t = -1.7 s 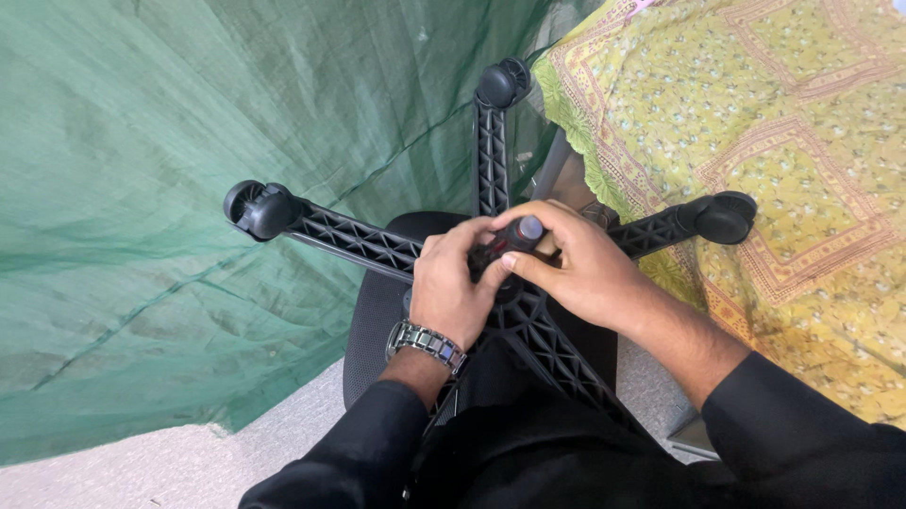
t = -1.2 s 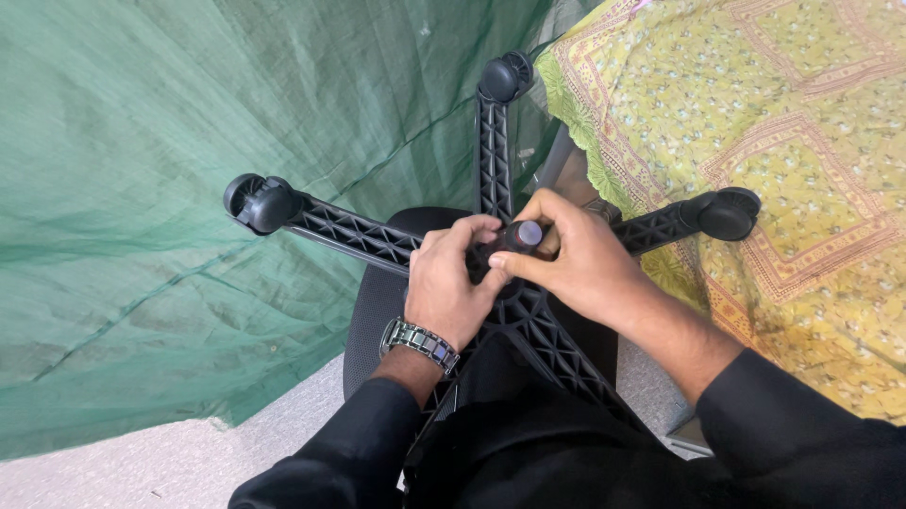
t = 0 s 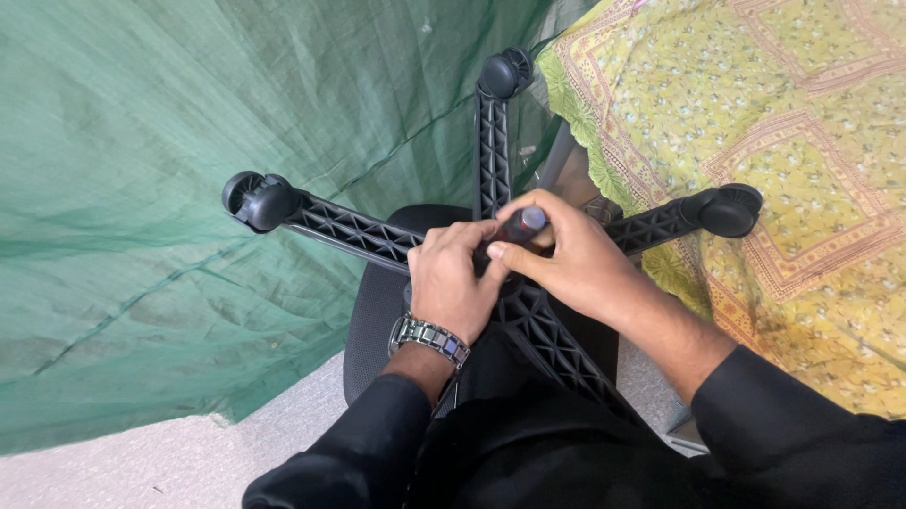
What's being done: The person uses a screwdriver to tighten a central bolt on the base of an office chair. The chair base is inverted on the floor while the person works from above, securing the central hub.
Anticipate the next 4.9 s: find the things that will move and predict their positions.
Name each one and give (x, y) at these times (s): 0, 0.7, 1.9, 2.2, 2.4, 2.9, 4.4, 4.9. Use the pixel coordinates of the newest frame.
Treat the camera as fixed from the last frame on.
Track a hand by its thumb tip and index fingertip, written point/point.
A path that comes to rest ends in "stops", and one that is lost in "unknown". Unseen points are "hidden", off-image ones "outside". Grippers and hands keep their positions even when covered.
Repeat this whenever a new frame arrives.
left hand: (511, 253)/(497, 227) (518, 257)/(503, 222) (517, 259)/(506, 225) (516, 261)/(504, 226) (523, 270)/(510, 237) (517, 261)/(510, 228) stops
right hand: (496, 249)/(506, 226) (495, 245)/(522, 230) (503, 262)/(502, 229) (509, 270)/(503, 229) (509, 264)/(535, 235) (510, 261)/(535, 232) (507, 273)/(499, 239) (506, 265)/(509, 228)

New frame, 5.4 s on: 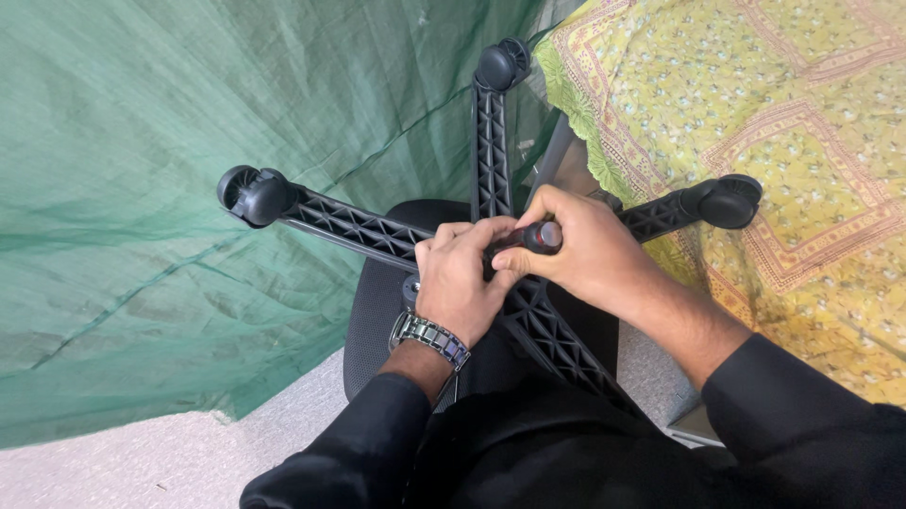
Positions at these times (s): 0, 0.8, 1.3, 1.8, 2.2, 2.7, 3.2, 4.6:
black and red screwdriver: (515, 243) (517, 246) (517, 244) (512, 240) (515, 242) (514, 243) (501, 234) (524, 224)
left hand: (519, 269)/(512, 228) (516, 270)/(513, 230) (516, 266)/(514, 228) (513, 261)/(509, 220) (521, 266)/(516, 229) (517, 263)/(512, 227) (512, 251)/(499, 214) (493, 295)/(469, 246)
right hand: (501, 264)/(531, 228) (500, 266)/(540, 232) (503, 263)/(531, 227) (500, 263)/(517, 222) (500, 256)/(536, 230) (504, 263)/(526, 226) (501, 256)/(507, 220) (516, 231)/(518, 210)

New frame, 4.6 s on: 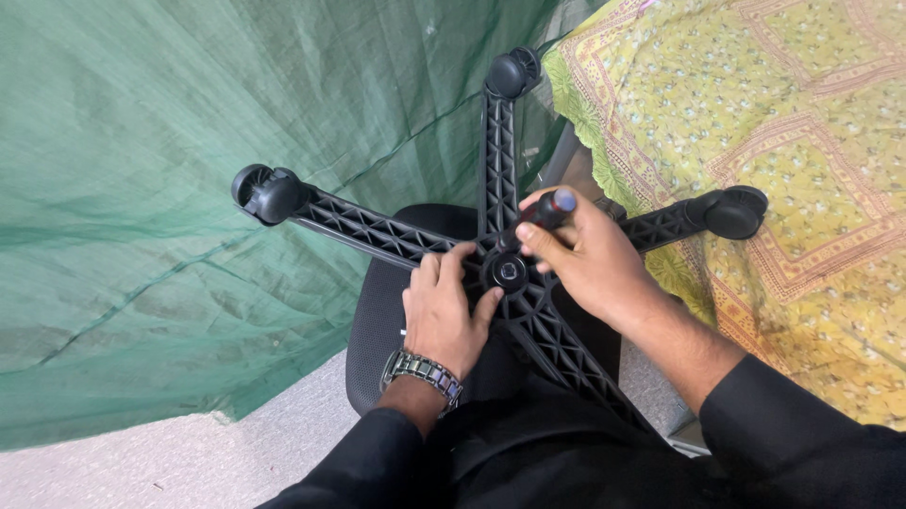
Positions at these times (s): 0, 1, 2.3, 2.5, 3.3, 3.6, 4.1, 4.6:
black and red screwdriver: (529, 223) (620, 212) (530, 218) (522, 228) (507, 254) (500, 266) (490, 251) (492, 250)
black five-legged chair base with casters: (507, 270) (507, 270) (503, 257) (505, 256) (490, 250) (485, 251) (491, 260) (493, 263)
left hand: (496, 294)/(473, 245) (501, 312)/(483, 265) (506, 351)/(472, 328) (527, 362)/(490, 335) (486, 309)/(475, 282) (473, 302)/(470, 287) (488, 297)/(472, 289) (492, 292)/(476, 280)
right hand: (521, 231)/(523, 210) (625, 196)/(619, 171) (540, 211)/(531, 198) (533, 221)/(522, 206) (505, 243)/(500, 242) (505, 270)/(494, 244) (483, 255)/(480, 229) (475, 257)/(498, 236)

